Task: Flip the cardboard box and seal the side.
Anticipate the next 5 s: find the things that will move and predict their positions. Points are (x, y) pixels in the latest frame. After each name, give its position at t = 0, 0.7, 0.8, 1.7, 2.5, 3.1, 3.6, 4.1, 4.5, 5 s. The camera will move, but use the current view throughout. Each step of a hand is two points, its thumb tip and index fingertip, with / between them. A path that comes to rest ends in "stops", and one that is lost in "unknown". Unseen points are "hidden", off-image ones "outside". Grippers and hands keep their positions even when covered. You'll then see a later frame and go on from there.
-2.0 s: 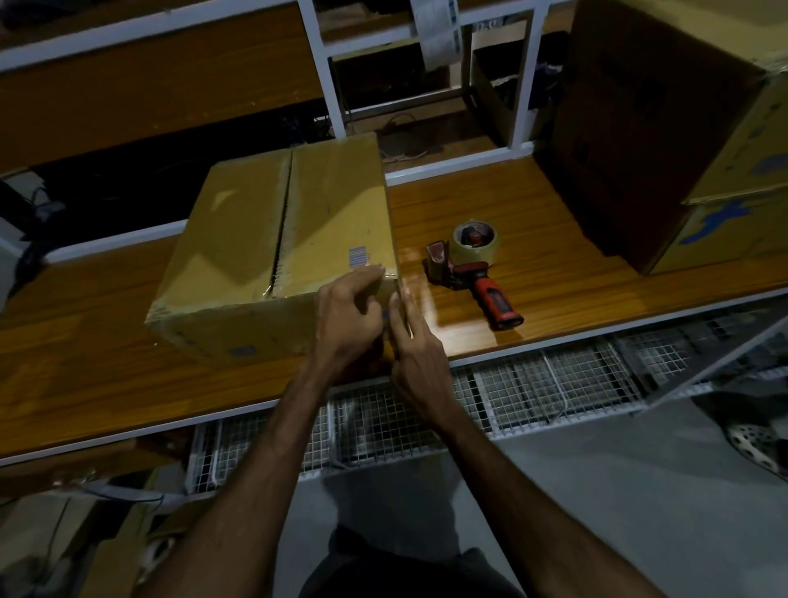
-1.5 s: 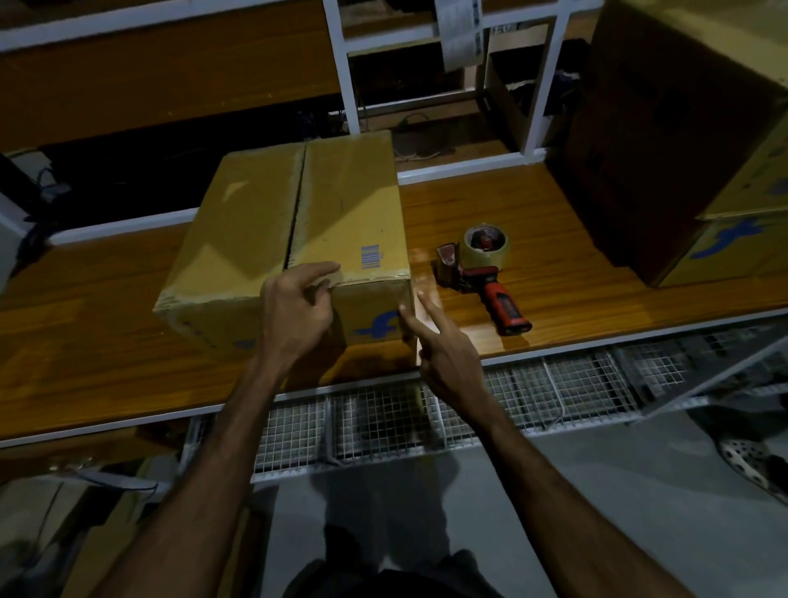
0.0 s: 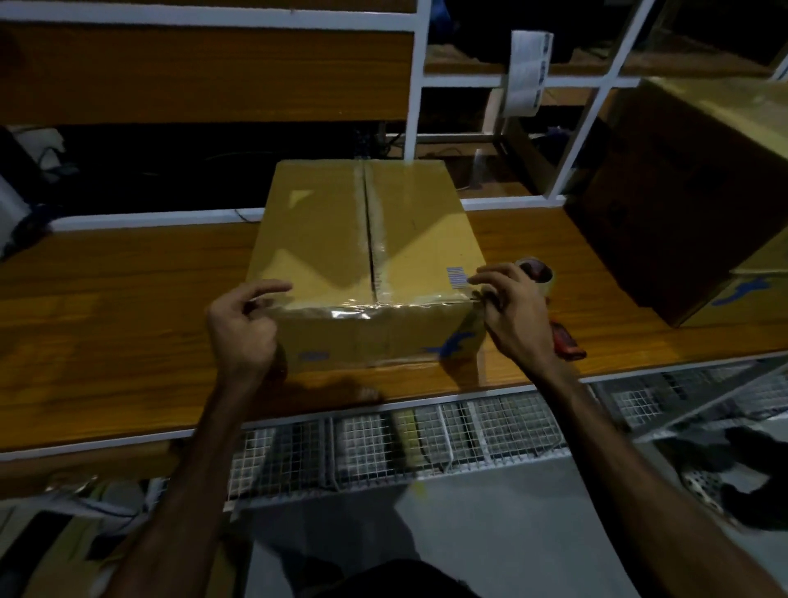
left hand: (262, 314)/(285, 283) (246, 332)/(242, 293) (247, 330)/(245, 297) (233, 319)/(240, 324) (254, 306)/(232, 330) (245, 319)/(247, 296) (244, 321)/(247, 300) (244, 329)/(246, 300) (271, 350)/(248, 314) (290, 315)/(295, 296)
right hand: (488, 293)/(474, 280) (293, 283)/(283, 282) (295, 282)/(285, 281) (277, 293)/(286, 283) (264, 308)/(282, 285) (345, 314)/(339, 296) (473, 306)/(472, 290) (493, 321)/(485, 289) (467, 332)/(473, 301) (400, 329)/(390, 283)

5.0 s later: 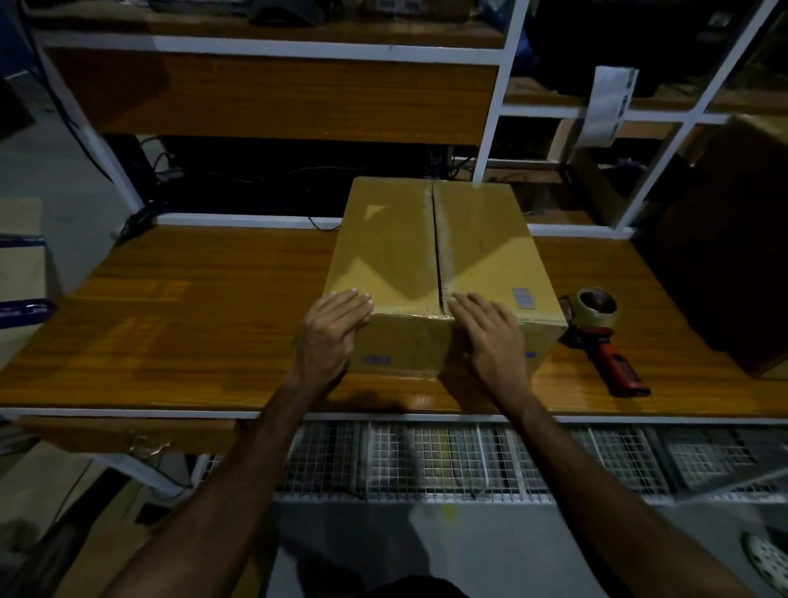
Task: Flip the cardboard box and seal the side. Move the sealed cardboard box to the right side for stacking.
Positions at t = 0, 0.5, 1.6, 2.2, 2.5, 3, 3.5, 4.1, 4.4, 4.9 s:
taped yellow-brown cardboard box: (438, 271) (438, 271) (438, 271) (438, 271) (439, 281) (450, 279) (445, 298) (501, 332) (633, 314) outside
left hand: (361, 317)/(368, 300) (419, 311)/(418, 295) (442, 195)/(428, 188) (370, 180)/(363, 191) (374, 221)/(351, 202) (343, 328)/(320, 299) (339, 328)/(331, 327) (311, 365)/(314, 338) (392, 338)/(395, 316) outside/(695, 185)
right hand: (460, 342)/(456, 297) (507, 318)/(515, 305) (445, 222)/(442, 230) (484, 189)/(494, 195) (499, 235)/(518, 219) (543, 322)/(563, 307) (551, 338)/(548, 334) (717, 434)/(716, 407) outside outside

